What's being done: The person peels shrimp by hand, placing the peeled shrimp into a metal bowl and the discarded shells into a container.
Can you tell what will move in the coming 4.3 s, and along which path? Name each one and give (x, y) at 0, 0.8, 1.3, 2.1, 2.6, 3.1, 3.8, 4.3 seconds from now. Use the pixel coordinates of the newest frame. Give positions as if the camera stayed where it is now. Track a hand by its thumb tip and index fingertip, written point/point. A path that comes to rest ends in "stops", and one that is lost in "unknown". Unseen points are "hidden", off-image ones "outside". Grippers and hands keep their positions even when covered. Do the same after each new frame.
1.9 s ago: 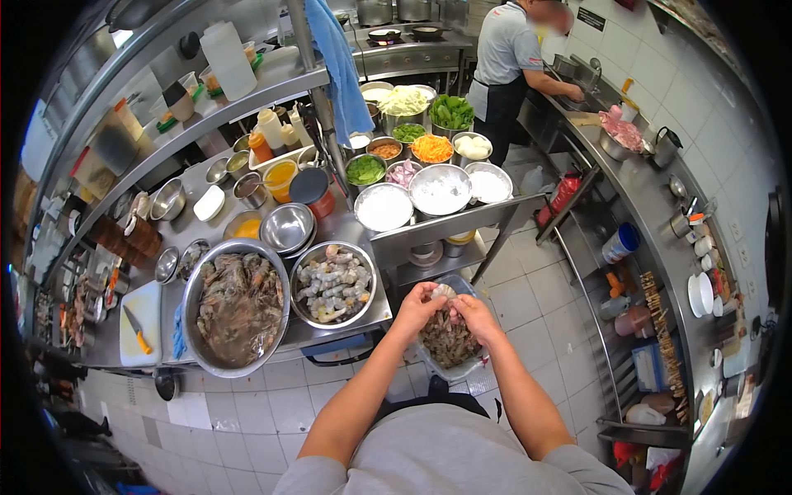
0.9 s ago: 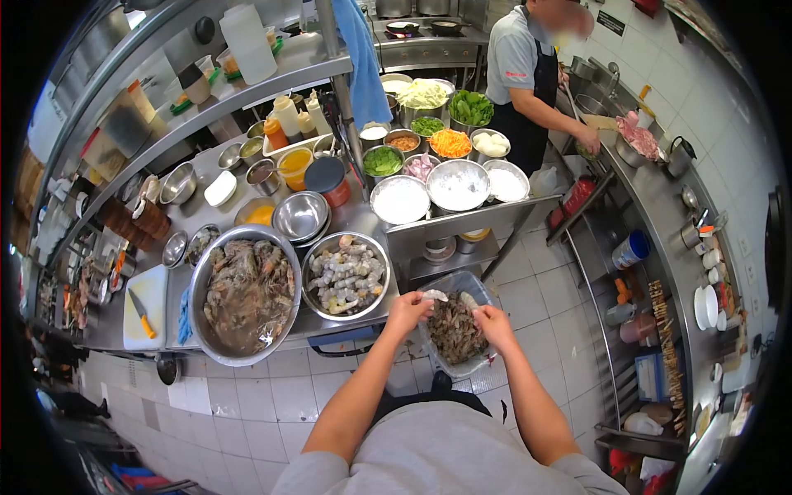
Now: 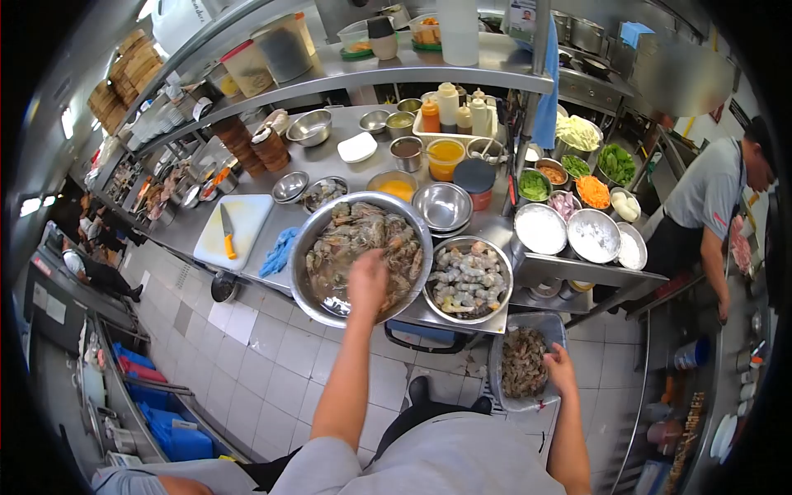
raw shrimp: hidden hidden hidden (392, 264) (541, 332) (553, 337) stops
left hand: (383, 261)/(380, 249) (348, 234)/(349, 224) (362, 256)/(368, 245) (384, 265)/(382, 247) (529, 334)/(548, 321) (545, 342)/(551, 328) (554, 348)/(563, 337) (557, 348)/(559, 347)
right hand: (544, 356)/(552, 341) (541, 357)/(545, 347) (538, 356)/(540, 348) (535, 328)/(537, 314) (538, 335)/(541, 329) (552, 340)/(556, 340) (562, 340)/(562, 340) (564, 337)/(561, 333)

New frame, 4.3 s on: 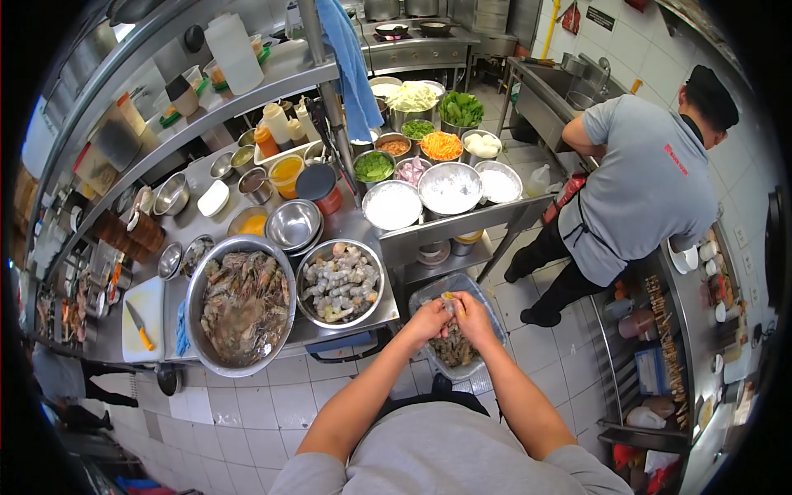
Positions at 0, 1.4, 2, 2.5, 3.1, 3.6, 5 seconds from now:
raw shrimp: (448, 302) (449, 305) (331, 262) hidden hidden hidden hidden
left hand: (453, 311)/(456, 309) (449, 310)/(442, 302) (340, 274)/(335, 259) (337, 260)/(330, 242) (319, 308)/(316, 287) (240, 330)/(236, 328) (439, 304)/(452, 288)
right hand: (455, 298)/(453, 294) (463, 303)/(464, 303) (469, 326)/(471, 313) (468, 331)/(468, 320) (469, 339)/(468, 331) (461, 332)/(460, 325) (448, 307)/(450, 310)

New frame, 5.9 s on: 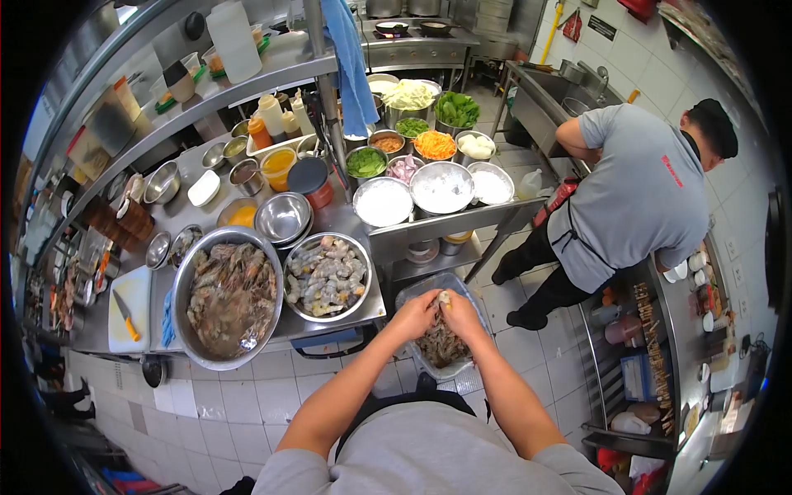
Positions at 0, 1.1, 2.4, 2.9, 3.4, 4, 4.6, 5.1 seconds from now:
loose shrimp shell piece: hidden hidden hidden (212, 313) (375, 304) hidden hidden hidden
raw shrimp: hidden hidden hidden hidden hidden (248, 266) (256, 272) (422, 292)
left hand: (434, 302)/(437, 284) (435, 306)/(428, 297) (235, 347)/(230, 331) (216, 313)/(215, 311) (378, 309)/(375, 285) (261, 273)/(255, 263) (253, 282)/(257, 275) (405, 298)/(408, 280)
right hand: (443, 293)/(445, 294) (449, 298)/(450, 301) (452, 331)/(451, 320) (444, 327)/(443, 318) (448, 326)/(447, 318) (473, 335)/(473, 330) (402, 307)/(397, 300) (436, 290)/(428, 287)

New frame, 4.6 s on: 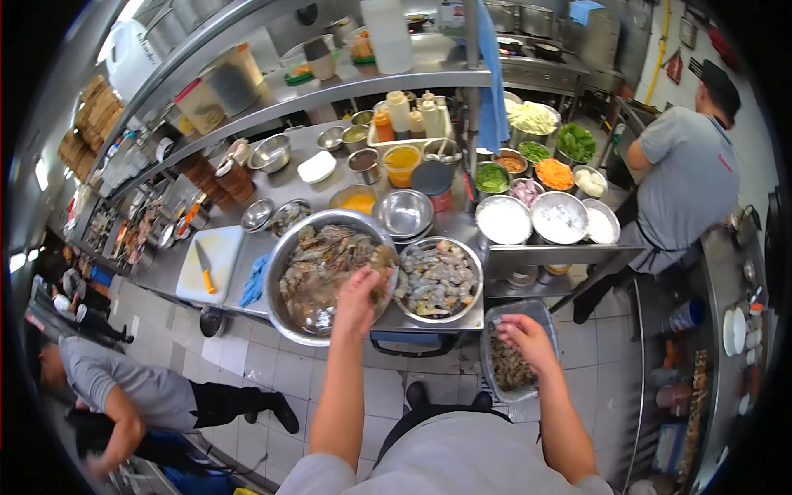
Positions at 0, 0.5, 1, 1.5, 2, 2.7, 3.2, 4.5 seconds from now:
raw shrimp: (380, 261) (528, 314) (537, 324) (539, 323) (537, 318) (534, 325) (517, 326) hidden
left hand: (376, 270)/(380, 264) (513, 317)/(520, 300) (529, 327)/(541, 310) (534, 331)/(537, 312) (538, 327)/(547, 313) (532, 322)/(530, 313) (513, 332)/(510, 323) (322, 267)/(318, 264)
right hand: (508, 324)/(503, 317) (540, 315)/(533, 310) (534, 326)/(532, 331) (537, 324)/(537, 324) (547, 324)/(544, 320) (538, 330)/(532, 334) (555, 322)/(556, 324) (535, 357)/(536, 346)

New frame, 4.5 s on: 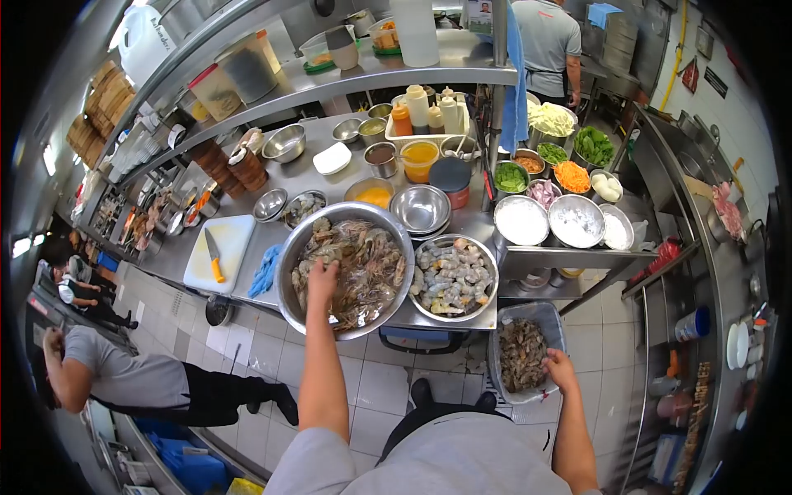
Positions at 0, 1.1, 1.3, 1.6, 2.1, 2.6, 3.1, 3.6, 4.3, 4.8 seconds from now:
raw shrimp: (325, 259) (551, 325) (551, 324) (544, 325) (549, 329) (551, 331) (547, 337) (550, 327) (530, 336) (542, 339)
left hand: (336, 260)/(332, 257) (542, 323)/(558, 310) (543, 325)/(553, 308) (543, 332)/(543, 321) (546, 334)/(550, 322) (549, 338)/(558, 320) (545, 349)/(555, 332) (544, 329)/(553, 304) (533, 329)/(534, 334) (539, 333)/(539, 331)
right hand: (545, 359)/(546, 349) (544, 328)/(546, 335) (548, 328)/(550, 331) (546, 329)/(549, 329) (550, 330)/(552, 328) (554, 330)/(544, 326) (565, 326)/(563, 320) (554, 334)/(554, 315) (539, 333)/(539, 329) (547, 324)/(545, 322)

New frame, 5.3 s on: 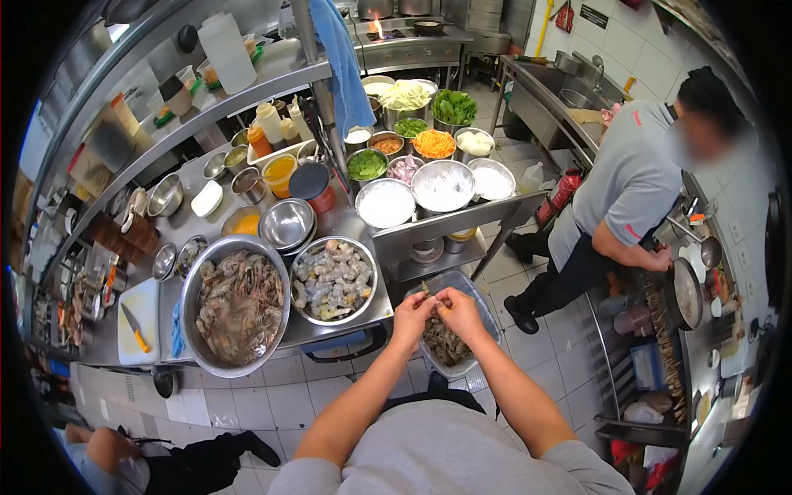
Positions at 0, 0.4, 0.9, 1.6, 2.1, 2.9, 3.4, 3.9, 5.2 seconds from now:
raw shrimp: (429, 298) (429, 299) (422, 306) (428, 297) (419, 294) (430, 315) (433, 316) (424, 315) hidden
left hand: (432, 296)/(429, 290) (429, 297)/(431, 291) (417, 294)/(421, 289) (420, 281)/(424, 276) (409, 278)/(414, 273) (433, 313)/(437, 313) (436, 313)/(438, 310) (424, 311)/(427, 304) (260, 285)/(251, 271)
right hand: (437, 300)/(439, 295) (434, 300)/(436, 295) (430, 311)/(437, 306) (440, 310)/(440, 304) (457, 309)/(456, 304) (439, 313)/(438, 303) (444, 307)/(446, 303) (462, 293)/(463, 293) (443, 310)/(442, 316)

